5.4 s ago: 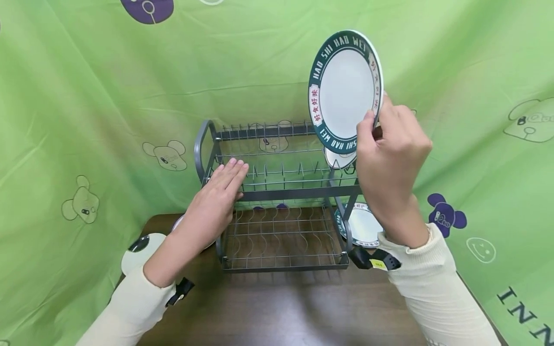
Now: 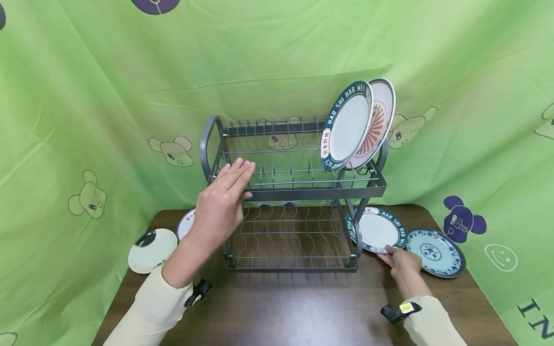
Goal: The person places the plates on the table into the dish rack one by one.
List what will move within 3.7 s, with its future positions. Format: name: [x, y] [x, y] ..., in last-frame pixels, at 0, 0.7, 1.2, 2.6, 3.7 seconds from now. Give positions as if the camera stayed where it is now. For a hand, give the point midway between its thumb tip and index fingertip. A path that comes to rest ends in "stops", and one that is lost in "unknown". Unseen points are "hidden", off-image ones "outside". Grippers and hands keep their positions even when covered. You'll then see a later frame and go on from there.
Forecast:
white plate with green lettered rim: [376, 231] [395, 223] [412, 219] [397, 217] [324, 185]
right hand: [405, 247] [425, 244] [446, 236] [438, 220] [395, 196]

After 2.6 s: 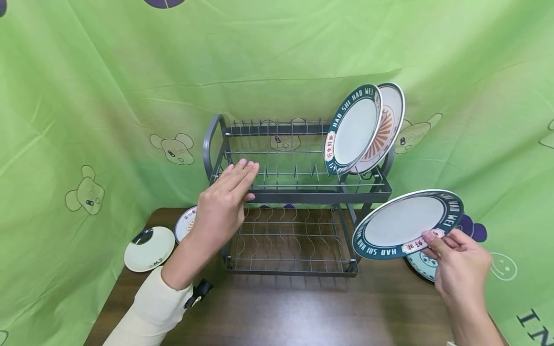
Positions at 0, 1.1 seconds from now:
white plate with green lettered rim: [408, 225] [348, 192]
right hand: [442, 227] [402, 202]

